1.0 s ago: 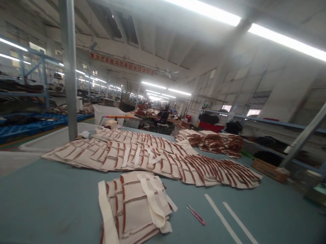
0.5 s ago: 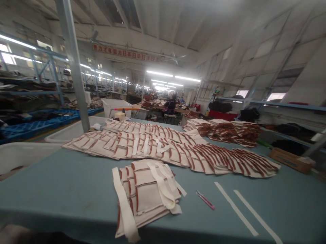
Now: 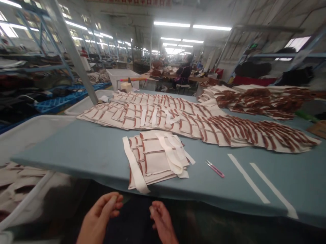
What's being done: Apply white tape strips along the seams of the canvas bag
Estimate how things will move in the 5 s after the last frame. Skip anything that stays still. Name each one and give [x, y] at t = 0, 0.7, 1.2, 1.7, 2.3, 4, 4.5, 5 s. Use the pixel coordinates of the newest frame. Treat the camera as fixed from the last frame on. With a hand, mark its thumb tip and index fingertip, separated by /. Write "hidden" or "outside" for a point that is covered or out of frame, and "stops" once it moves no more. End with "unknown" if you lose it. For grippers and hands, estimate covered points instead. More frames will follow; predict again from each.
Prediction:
canvas bag with brown lining: [145, 175] [145, 175] [145, 175] [145, 175] [145, 175] [146, 184] [123, 212] outside
long cream tape strip: [134, 165] [134, 167] [128, 169] [121, 168] [116, 158] stops
right hand: [148, 206]/[148, 207] [139, 188]/[141, 198] [115, 180]/[116, 193] [112, 184]/[116, 196] [116, 226]/[118, 232] [145, 162]/[145, 155] [147, 180]/[145, 166] outside

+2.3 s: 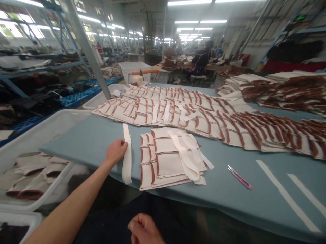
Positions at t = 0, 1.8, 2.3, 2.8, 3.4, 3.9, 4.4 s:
canvas bag with brown lining: [147, 174] [159, 190] [133, 223] outside outside outside outside
left hand: [129, 139]/[126, 139] [150, 197]/[145, 204] unknown
right hand: [128, 223]/[129, 228] [157, 161]/[157, 153] [159, 184]/[157, 167] outside outside outside outside

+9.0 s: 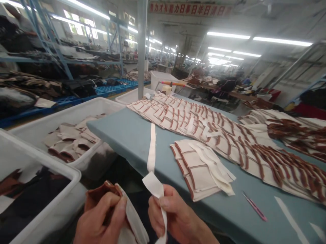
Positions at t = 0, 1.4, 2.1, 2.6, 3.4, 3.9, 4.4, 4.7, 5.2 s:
canvas bag with brown lining: [122, 217] outside outside outside outside outside outside outside outside
white tape strip: [160, 203] [136, 223] [140, 229] [135, 243] [129, 243] outside outside outside outside
left hand: [123, 201]/[121, 220] [125, 222]/outside [117, 219]/[113, 237] [113, 223]/outside [122, 235]/[123, 243] [120, 230]/outside [115, 228]/outside [120, 237]/outside outside
right hand: [158, 199]/[152, 208] [125, 229]/[130, 228] [136, 207]/[140, 221] [134, 230]/outside [133, 229]/outside [129, 231]/outside outside outside/[125, 211] outside/[132, 243]

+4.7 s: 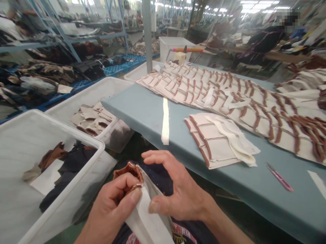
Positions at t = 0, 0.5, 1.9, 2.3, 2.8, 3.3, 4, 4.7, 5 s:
canvas bag with brown lining: [148, 207] [146, 210] [144, 214] [142, 216] [140, 216] [140, 216] [130, 221] [132, 222] [131, 225]
white tape strip: [150, 217] [148, 221] [149, 221] [146, 221] [144, 222] [141, 223] [136, 227] [140, 227] [139, 229]
left hand: [140, 186]/[136, 202] [141, 191]/[131, 211] [141, 188]/[139, 204] [135, 184]/[136, 200] [136, 186]/[132, 201] [140, 185]/[128, 197] [127, 189]/[121, 204] [125, 192]/[137, 192] [132, 191]/[132, 200]
right hand: [138, 210]/[142, 167] [126, 232]/[152, 192] [145, 183]/[147, 189] [146, 180]/[144, 186] [146, 184]/[145, 192] [141, 187]/[145, 192] [135, 192]/[138, 195] [142, 192]/[145, 196] [143, 190]/[140, 199]

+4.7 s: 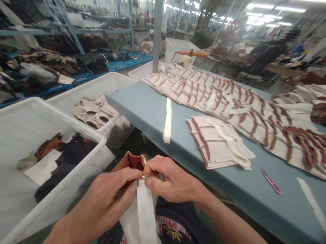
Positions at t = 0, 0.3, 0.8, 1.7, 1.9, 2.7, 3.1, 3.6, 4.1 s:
canvas bag with brown lining: [139, 207] [139, 210] [134, 209] [140, 209] [140, 212] [146, 209] [146, 206] [148, 198] [147, 202]
white tape strip: [146, 212] [145, 213] [143, 218] [146, 215] [147, 218] [150, 216] [149, 214] [151, 209] [148, 213]
left hand: [133, 180]/[144, 181] [139, 179]/[138, 188] [130, 174]/[135, 189] [143, 180]/[133, 193] [141, 181]/[132, 197] [140, 177]/[142, 184] [143, 176]/[143, 186] [141, 181]/[151, 181] unknown
right hand: [147, 182]/[151, 185] [149, 179]/[147, 187] [137, 193]/[149, 189] [150, 179]/[150, 184] [150, 180]/[151, 186] [148, 180]/[153, 181] [147, 180]/[152, 183] [151, 181]/[155, 185] [150, 180]/[155, 182]

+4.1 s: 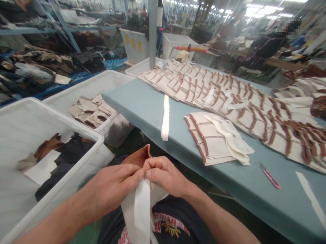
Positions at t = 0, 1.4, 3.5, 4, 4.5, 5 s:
canvas bag with brown lining: [142, 201] [148, 192] hidden [131, 195] [138, 203] [160, 205]
white tape strip: [143, 211] [151, 206] hidden hidden hidden hidden
right hand: [145, 178]/[150, 180] [152, 177]/[163, 189] [157, 153]/[146, 154] [147, 163]/[132, 184] [146, 192]/[158, 185] [154, 166]/[163, 173]

